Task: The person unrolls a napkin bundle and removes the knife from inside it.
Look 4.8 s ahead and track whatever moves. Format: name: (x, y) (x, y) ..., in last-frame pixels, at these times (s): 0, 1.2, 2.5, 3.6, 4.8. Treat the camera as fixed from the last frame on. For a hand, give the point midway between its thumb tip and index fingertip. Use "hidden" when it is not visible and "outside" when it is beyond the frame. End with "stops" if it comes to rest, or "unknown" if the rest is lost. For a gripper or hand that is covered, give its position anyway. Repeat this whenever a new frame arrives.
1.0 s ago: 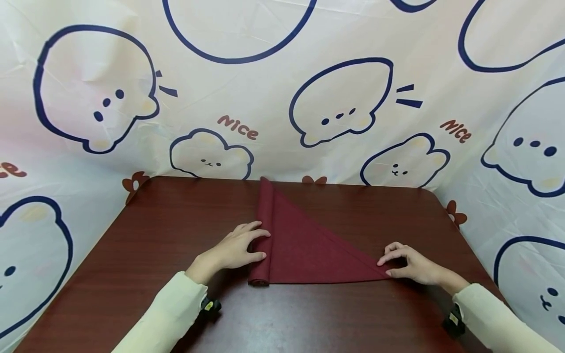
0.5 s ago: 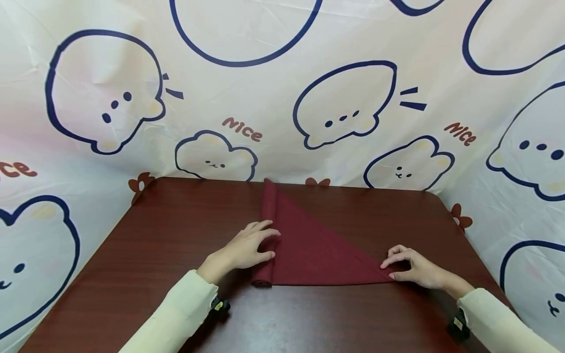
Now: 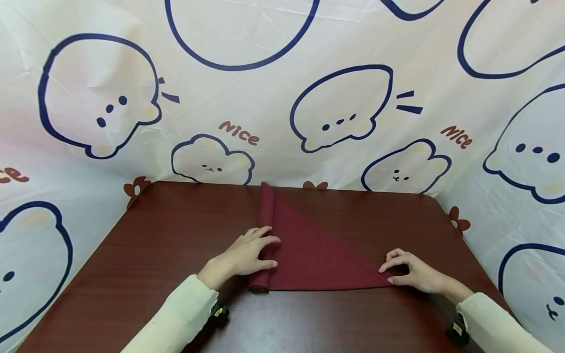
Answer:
dark red cloth napkin: (299, 253) (295, 252) (291, 252) (289, 252) (286, 251)
left hand: (273, 251) (259, 253) (249, 251) (250, 260) (237, 258)

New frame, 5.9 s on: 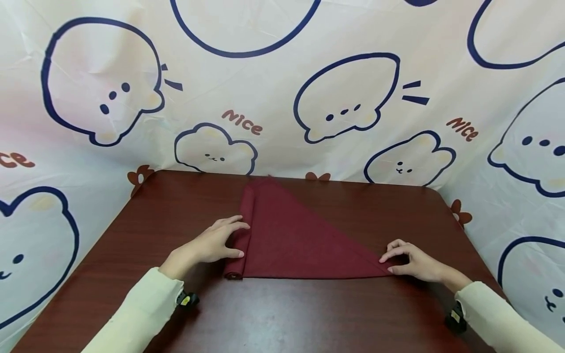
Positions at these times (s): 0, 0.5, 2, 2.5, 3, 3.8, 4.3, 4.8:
left hand: (241, 240) (248, 247) (238, 251) (230, 248) (219, 249) (229, 243) (228, 251) (222, 250)

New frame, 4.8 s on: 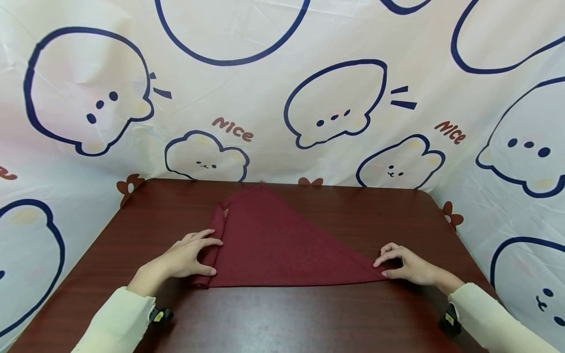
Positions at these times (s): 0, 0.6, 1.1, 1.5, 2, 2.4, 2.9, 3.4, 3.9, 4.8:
copper table knife: (225, 213) (223, 213) (218, 213) (213, 214) (208, 215) stops
left hand: (214, 259) (208, 259) (203, 257) (198, 256) (191, 256) (191, 257) (191, 255) (200, 251) (203, 261) (193, 259)

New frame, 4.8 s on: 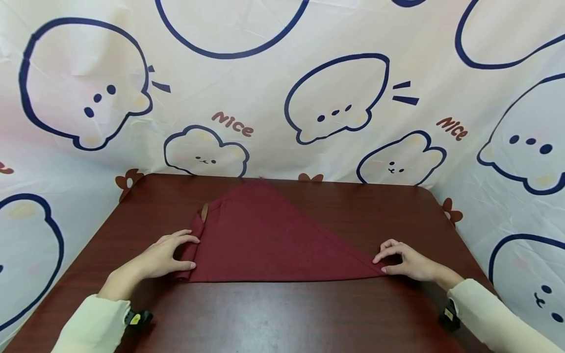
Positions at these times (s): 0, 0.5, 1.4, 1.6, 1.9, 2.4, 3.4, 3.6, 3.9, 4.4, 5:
copper table knife: (204, 213) (202, 213) (195, 216) (192, 219) stops
left hand: (192, 255) (189, 253) (178, 253) (175, 254) (175, 254) (174, 253) (182, 246) (188, 246) (190, 255) (184, 256) (180, 256)

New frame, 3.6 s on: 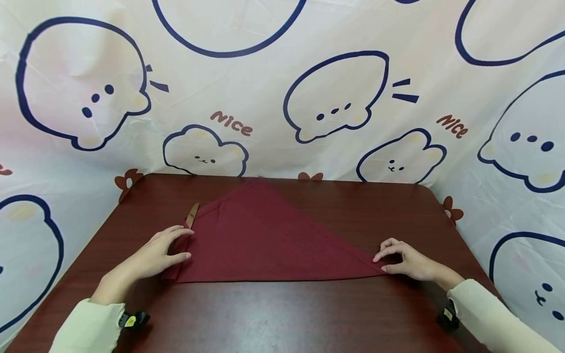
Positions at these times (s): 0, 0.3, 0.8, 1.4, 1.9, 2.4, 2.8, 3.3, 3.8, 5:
copper table knife: (191, 219) (191, 218) (190, 220) (190, 220) (188, 222) (180, 223) (178, 224) (179, 224) (178, 225) (169, 228)
left hand: (187, 246) (190, 255) (184, 256) (180, 256) (174, 253) (166, 251) (161, 252) (162, 250) (171, 256) (154, 255)

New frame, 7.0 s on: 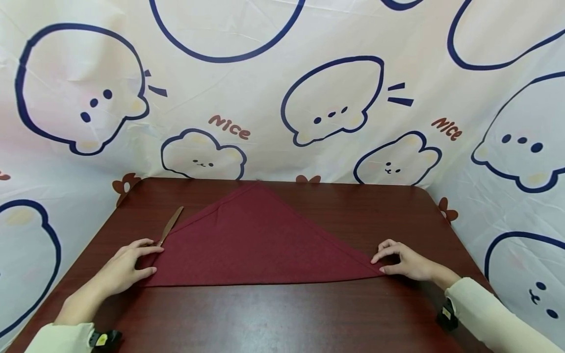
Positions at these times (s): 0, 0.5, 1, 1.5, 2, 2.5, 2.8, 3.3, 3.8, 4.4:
copper table knife: (166, 232) (162, 232) (155, 234) (148, 233) (149, 233) (154, 233) (163, 233) stops
left hand: (154, 261) (149, 259) (142, 258) (132, 258) (134, 256) (141, 257) (153, 258) (156, 261) (154, 260) (150, 260)

